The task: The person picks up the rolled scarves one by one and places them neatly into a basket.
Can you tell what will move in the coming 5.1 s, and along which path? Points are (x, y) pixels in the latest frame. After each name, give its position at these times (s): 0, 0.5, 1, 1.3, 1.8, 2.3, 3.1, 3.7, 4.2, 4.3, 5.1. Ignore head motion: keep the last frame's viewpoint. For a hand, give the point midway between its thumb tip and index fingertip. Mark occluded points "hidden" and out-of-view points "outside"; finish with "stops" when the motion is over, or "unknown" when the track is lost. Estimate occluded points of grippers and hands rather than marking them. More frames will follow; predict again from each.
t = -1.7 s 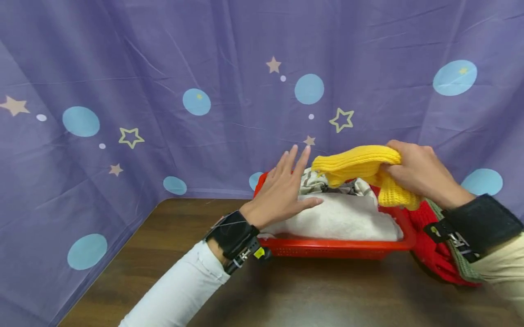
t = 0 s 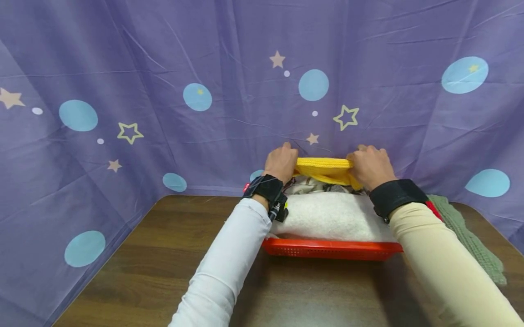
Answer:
left hand: (287, 160) (286, 177) (285, 185) (285, 174) (285, 202) (290, 208) stops
right hand: (344, 166) (342, 179) (343, 177) (350, 183) (355, 209) (353, 213) stops

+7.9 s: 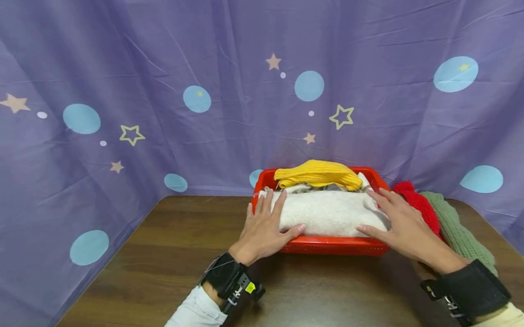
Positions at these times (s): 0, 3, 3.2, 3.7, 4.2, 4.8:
green knitted scarf: (458, 233) (453, 189) (424, 174) (344, 157) (324, 169) (321, 183)
left hand: (288, 209) (287, 207) (288, 204) (296, 158) (289, 167) (284, 182)
right hand: (357, 209) (450, 189) (423, 178) (347, 162) (336, 169) (341, 184)

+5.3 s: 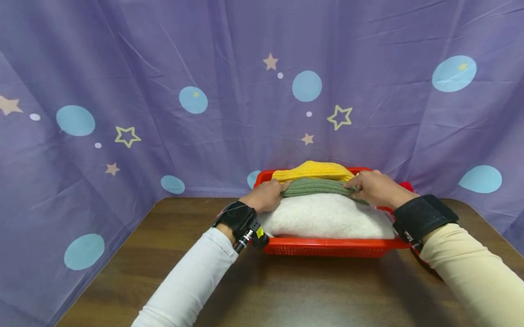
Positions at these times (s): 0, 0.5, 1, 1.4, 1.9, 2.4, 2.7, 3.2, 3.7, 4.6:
left hand: (282, 188) (276, 189) (277, 198) (286, 202) stops
right hand: (340, 192) (347, 194) (356, 204) (350, 208) (350, 208) unknown

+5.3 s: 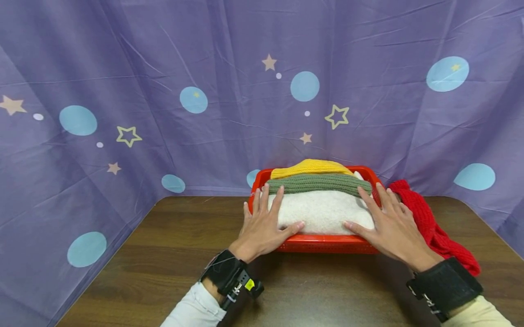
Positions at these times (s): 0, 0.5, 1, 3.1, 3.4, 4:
red knitted scarf: (428, 227) (428, 227) (428, 227) (438, 219) (439, 198) hidden

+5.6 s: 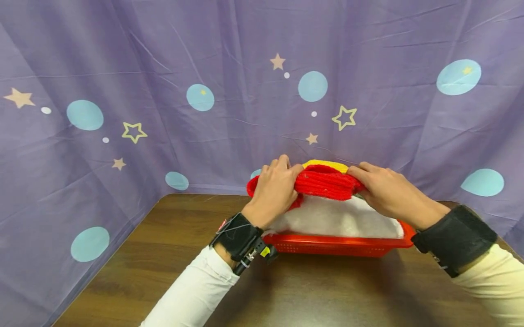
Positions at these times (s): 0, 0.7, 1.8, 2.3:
red knitted scarf: (319, 184) (331, 193) (321, 200) (319, 202)
left hand: (288, 179) (294, 193) (281, 208) (283, 211)
right hand: (344, 186) (358, 197) (350, 208) (350, 211)

